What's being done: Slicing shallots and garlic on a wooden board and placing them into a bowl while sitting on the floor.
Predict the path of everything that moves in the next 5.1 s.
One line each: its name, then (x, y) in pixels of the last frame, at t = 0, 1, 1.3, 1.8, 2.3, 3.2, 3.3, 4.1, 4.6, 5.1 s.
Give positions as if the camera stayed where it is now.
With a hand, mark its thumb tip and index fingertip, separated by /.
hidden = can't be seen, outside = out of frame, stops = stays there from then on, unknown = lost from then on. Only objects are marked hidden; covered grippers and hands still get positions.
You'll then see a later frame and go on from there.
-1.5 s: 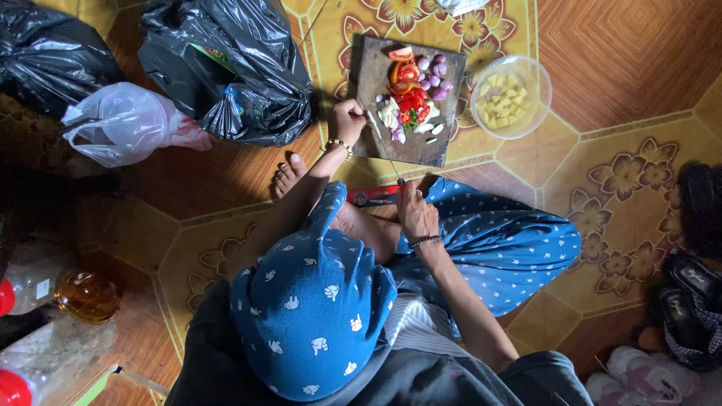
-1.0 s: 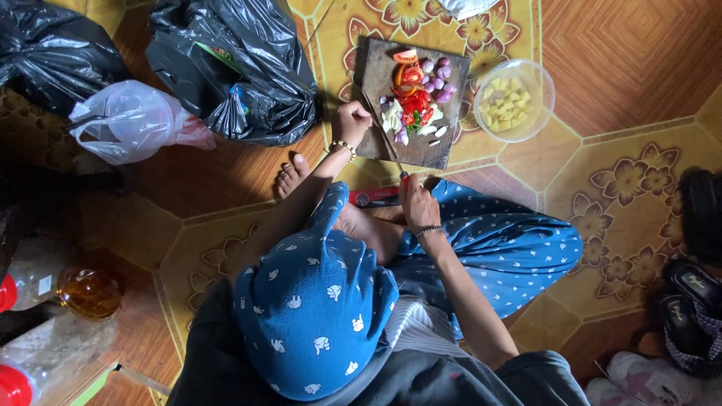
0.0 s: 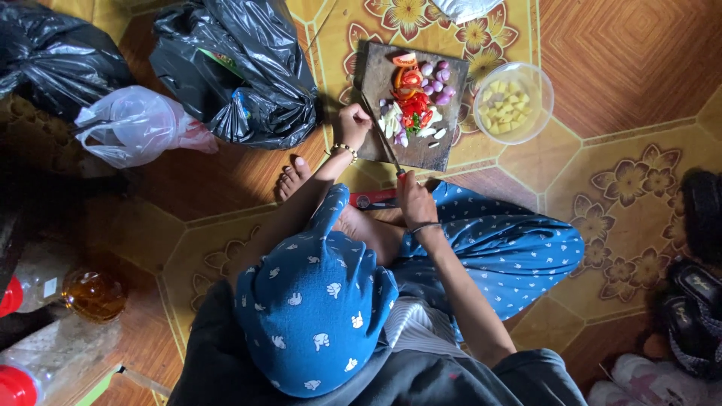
red-handled kitchen knife: (389, 150) (399, 171) (398, 166) (400, 152) (397, 155) (388, 159) (388, 159) (386, 159) (388, 158) (382, 151)
peeled purple shallot: (442, 99) (455, 85) (384, 64) (370, 113) stops
left hand: (366, 120)/(368, 118) (452, 96)/(459, 90) (388, 60)/(387, 52) (371, 110)/(366, 104) (371, 115)/(374, 111) (369, 117)/(374, 112) stops
right hand: (399, 183)/(407, 181) (406, 199)/(415, 195) (405, 193)/(420, 179) (406, 187)/(414, 189) (402, 186)/(409, 186) (393, 190)/(400, 191) (392, 192)/(399, 191) (391, 192)/(399, 191) (390, 189)/(398, 190) (386, 180)/(394, 178)

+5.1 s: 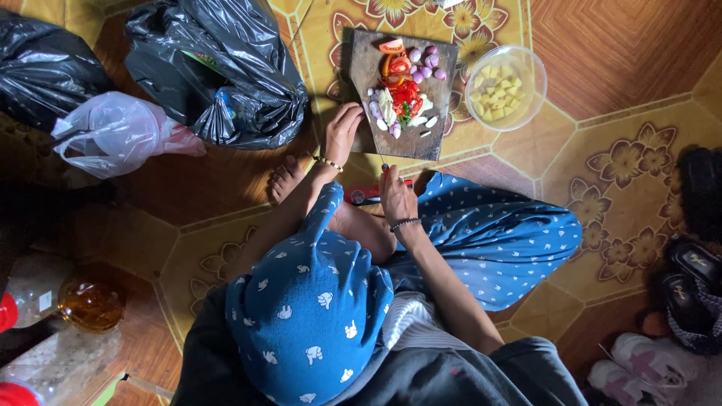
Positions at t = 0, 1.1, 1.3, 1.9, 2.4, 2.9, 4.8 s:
red-handled kitchen knife: (377, 147) (383, 151) (386, 152) (386, 156) (381, 154) (389, 154) (402, 141)
peeled purple shallot: (362, 113) (364, 111) (366, 109) (362, 111) (364, 118) (374, 133) (368, 96)
left hand: (362, 117)/(365, 112) (364, 117)/(368, 111) (367, 117)/(372, 112) (365, 117)/(365, 117) (366, 121)/(369, 122) (321, 163)/(316, 132) (370, 102)/(371, 88)
right hand: (382, 176)/(390, 174) (388, 183)/(396, 185) (391, 187)/(399, 187) (391, 189)/(400, 188) (386, 189)/(397, 180) (402, 191)/(410, 191) unknown

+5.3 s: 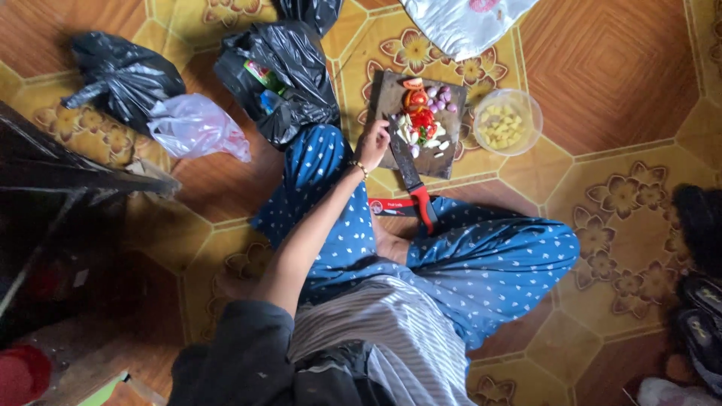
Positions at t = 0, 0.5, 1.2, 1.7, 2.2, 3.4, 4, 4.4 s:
red-handled kitchen knife: (412, 177) (412, 177) (416, 163) (420, 161) (406, 163) stops

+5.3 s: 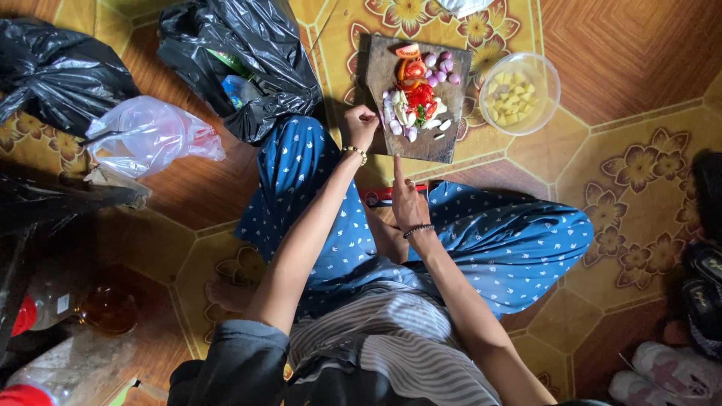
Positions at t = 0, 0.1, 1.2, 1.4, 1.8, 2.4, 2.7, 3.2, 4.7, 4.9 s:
peeled purple shallot: (440, 76) (440, 76) (444, 71) (401, 68) (370, 120) (377, 117) (376, 115) stops
left hand: (375, 118)/(377, 117) (375, 117)/(376, 116) (448, 63)/(453, 62) (404, 64)/(408, 61) (371, 115)/(372, 111) stops
right hand: (397, 185)/(397, 156) (398, 184)/(398, 154) (406, 193)/(408, 165) (406, 194)/(408, 166) (405, 191)/(406, 163) (402, 196)/(402, 167) (396, 189)/(396, 159) stops

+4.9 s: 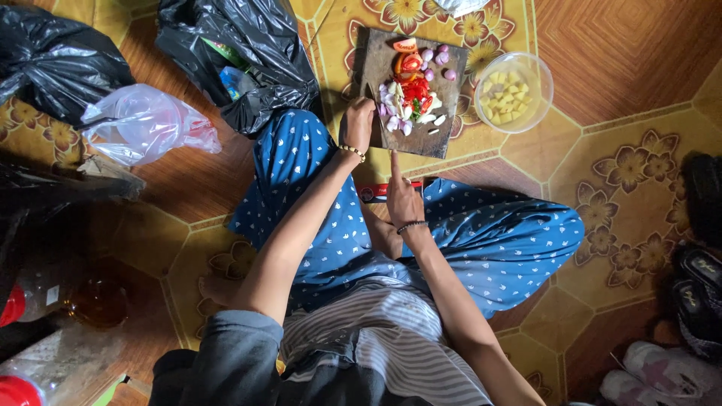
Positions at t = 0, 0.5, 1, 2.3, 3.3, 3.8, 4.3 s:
left hand: (372, 111)/(374, 112) (373, 112)/(373, 113) (375, 104)/(382, 99) (367, 108)/(364, 105) (372, 110)/(372, 108) stops

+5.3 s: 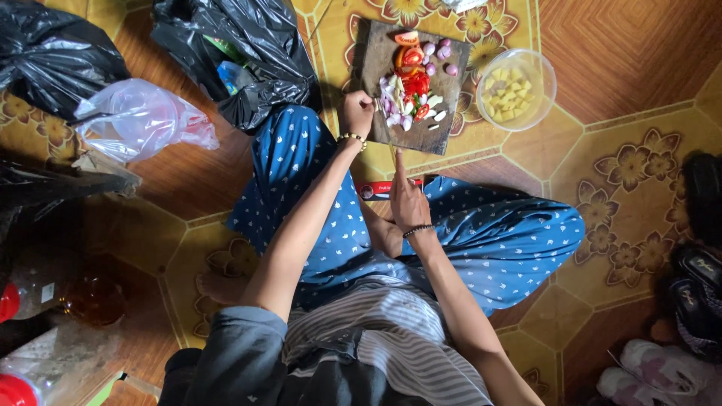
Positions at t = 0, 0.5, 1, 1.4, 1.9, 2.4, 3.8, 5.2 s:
red-handled kitchen knife: (396, 151) (391, 148) (394, 153) (392, 151) (400, 149) (407, 160) (442, 179) (454, 157)
left hand: (371, 105)/(374, 104) (371, 105)/(374, 104) (371, 105)/(374, 103) (372, 105)/(375, 104) (365, 100)/(369, 98) (392, 115)/(389, 113) (385, 119)/(393, 95) (399, 95)/(395, 87)
right hand: (394, 181)/(397, 150) (391, 179)/(393, 148) (393, 185)/(396, 153) (390, 180)/(392, 149) (406, 181)/(406, 151) (408, 184)/(419, 152) (441, 221)/(475, 191) (444, 197)/(483, 166)

